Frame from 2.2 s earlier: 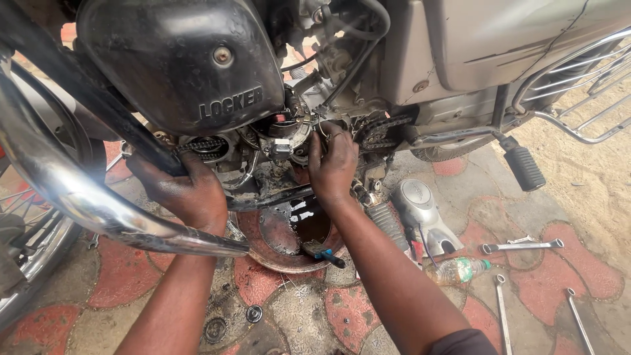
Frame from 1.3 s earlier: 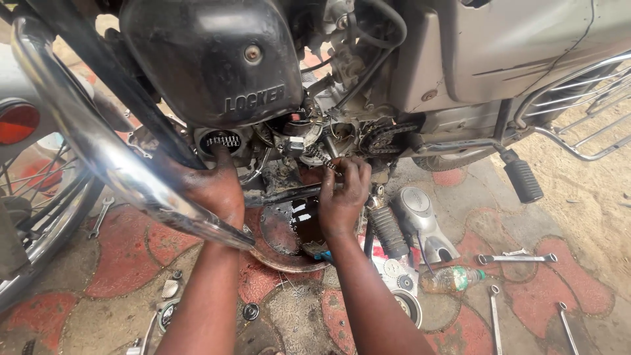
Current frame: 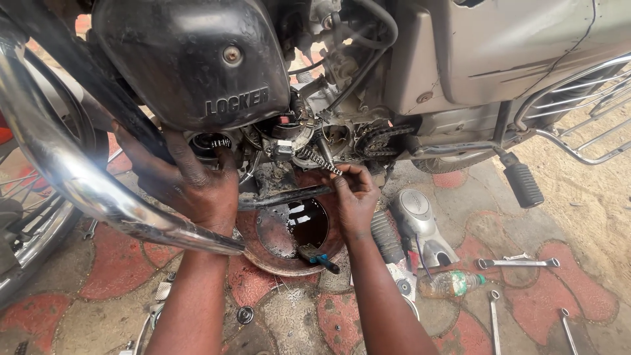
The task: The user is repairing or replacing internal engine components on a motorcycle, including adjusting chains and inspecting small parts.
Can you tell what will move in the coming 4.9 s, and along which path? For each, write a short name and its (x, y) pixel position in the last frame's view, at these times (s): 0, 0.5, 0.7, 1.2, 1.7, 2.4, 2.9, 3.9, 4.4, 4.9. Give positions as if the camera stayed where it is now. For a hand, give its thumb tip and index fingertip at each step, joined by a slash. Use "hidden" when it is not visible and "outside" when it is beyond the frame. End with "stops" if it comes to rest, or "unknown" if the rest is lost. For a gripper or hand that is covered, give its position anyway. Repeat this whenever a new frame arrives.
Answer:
metal timing chain: (319, 161) (320, 150) (317, 144) (308, 145) (319, 142) (325, 142) (336, 148) (236, 143) (233, 141) (239, 140)
left hand: (222, 139)/(161, 130) (226, 142)/(171, 128) (226, 143)/(166, 128) (179, 173)/(158, 133) (219, 143)/(197, 126) (209, 153)/(200, 126) (215, 156)/(210, 134) (217, 154)/(210, 123) (197, 152)/(195, 129) (212, 144)/(211, 129)
right hand: (341, 173)/(345, 166) (340, 162)/(342, 156) (339, 151)/(338, 144) (323, 130)/(322, 135) (335, 148)/(325, 148) (356, 150)/(340, 148) (326, 152)/(336, 153) (360, 148)/(354, 149) (357, 156)/(341, 152) (364, 152)/(349, 151)

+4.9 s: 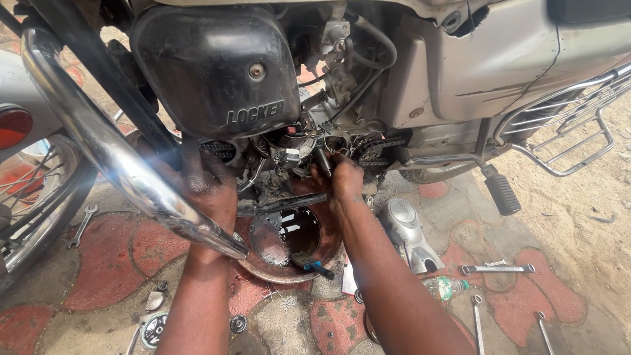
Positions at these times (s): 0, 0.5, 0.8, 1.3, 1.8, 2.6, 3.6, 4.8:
metal timing chain: (219, 149) (224, 147) (216, 153) (294, 150) (293, 137) (214, 145) (217, 130) (211, 145)
left hand: (194, 153)/(193, 137) (204, 159)/(206, 136) (201, 153)/(197, 134) (174, 162)/(169, 141) (174, 156)/(167, 136) (193, 166)/(177, 138) (215, 163)/(187, 115) (162, 170)/(170, 174)
right hand: (339, 153)/(325, 154) (325, 158)/(325, 153) (305, 181)/(311, 161) (323, 152)/(309, 153) (286, 164)/(286, 153) (269, 178)/(278, 167) (225, 185)/(209, 155) (227, 156)/(230, 153)

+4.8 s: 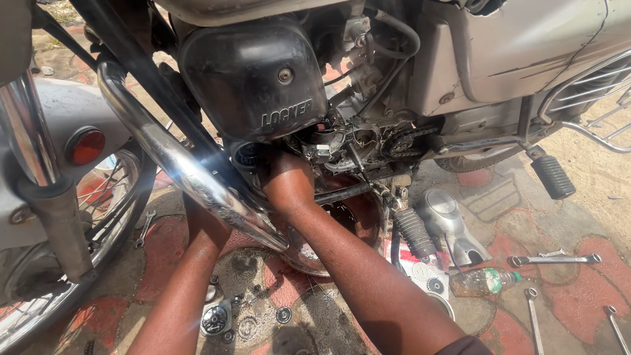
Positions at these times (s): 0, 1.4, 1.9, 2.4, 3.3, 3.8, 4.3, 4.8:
left hand: (207, 176)/(214, 179) (259, 189)/(223, 151) (220, 173)/(202, 159) (259, 164)/(238, 155) (241, 148)/(227, 156) (241, 150)/(226, 153) (243, 151)/(227, 156) (246, 150)/(236, 158)
right hand: (261, 165)/(265, 162) (263, 168)/(260, 156) (252, 153)/(253, 140) (250, 156)/(250, 142) (264, 182)/(261, 165) (259, 186)/(264, 150) (250, 189)/(257, 148) (258, 188)/(259, 147)

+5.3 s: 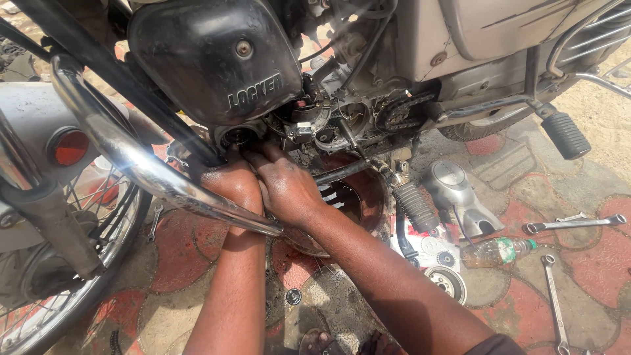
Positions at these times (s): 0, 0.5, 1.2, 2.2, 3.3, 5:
metal timing chain: (238, 137) (235, 138) (230, 140) (224, 130) (263, 124) (263, 124)
dark maroon rag: hidden hidden hidden (435, 322) (392, 324) (399, 287)
left hand: (228, 146)/(211, 148) (227, 147)/(212, 152) (232, 148)/(204, 154) (236, 137)/(221, 152) (349, 218)/(337, 207) (391, 259)/(382, 249)
right hand: (247, 188)/(242, 149) (249, 184)/(236, 137) (285, 208)/(267, 165) (436, 333)/(425, 313) (400, 325)/(399, 311) unknown

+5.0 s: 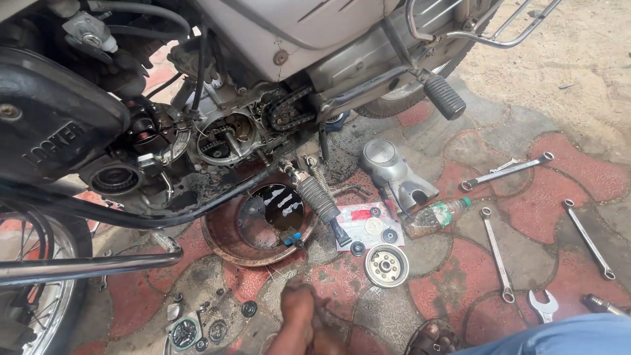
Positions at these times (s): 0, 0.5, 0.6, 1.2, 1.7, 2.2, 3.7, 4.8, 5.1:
dark maroon rag: (320, 320) (316, 327) (292, 321) (309, 319) (318, 321) (352, 328) (333, 343) (356, 341) (365, 348)
left hand: (316, 288)/(312, 274) (319, 307)/(311, 284) (298, 300)/(296, 287) (314, 280)/(325, 291) (317, 286)/(331, 295) (355, 304)/(366, 295) (332, 301)/(324, 304) (363, 312)/(370, 320) (355, 322)/(352, 312)

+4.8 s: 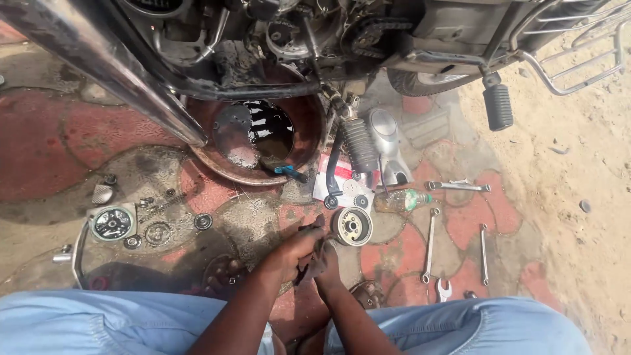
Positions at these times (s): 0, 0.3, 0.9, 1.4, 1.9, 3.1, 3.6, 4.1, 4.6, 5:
small black roller wheel: (361, 201) (361, 201) (359, 194) (358, 188) (525, 168) (370, 227) (349, 232) (346, 233) (345, 244) (347, 241)
dark maroon rag: (312, 258) (314, 266) (329, 313) (336, 305) hidden (315, 324) stops
left hand: (321, 233)/(326, 241) (310, 244)/(305, 235) (327, 305)/(338, 297) (321, 302)/(328, 289) (339, 278)/(344, 266) (346, 215)/(357, 220) (358, 224)/(351, 220) (332, 212)/(348, 212) (333, 222)/(361, 212) (334, 219)/(361, 208)
right hand: (310, 245)/(308, 245) (304, 260)/(305, 254) (340, 206)/(344, 193) (350, 204)/(359, 187) (492, 182)/(521, 157) (355, 245)/(367, 215) (350, 242)/(355, 208) (341, 244)/(352, 207) (345, 258)/(354, 211) (346, 252)/(353, 207)

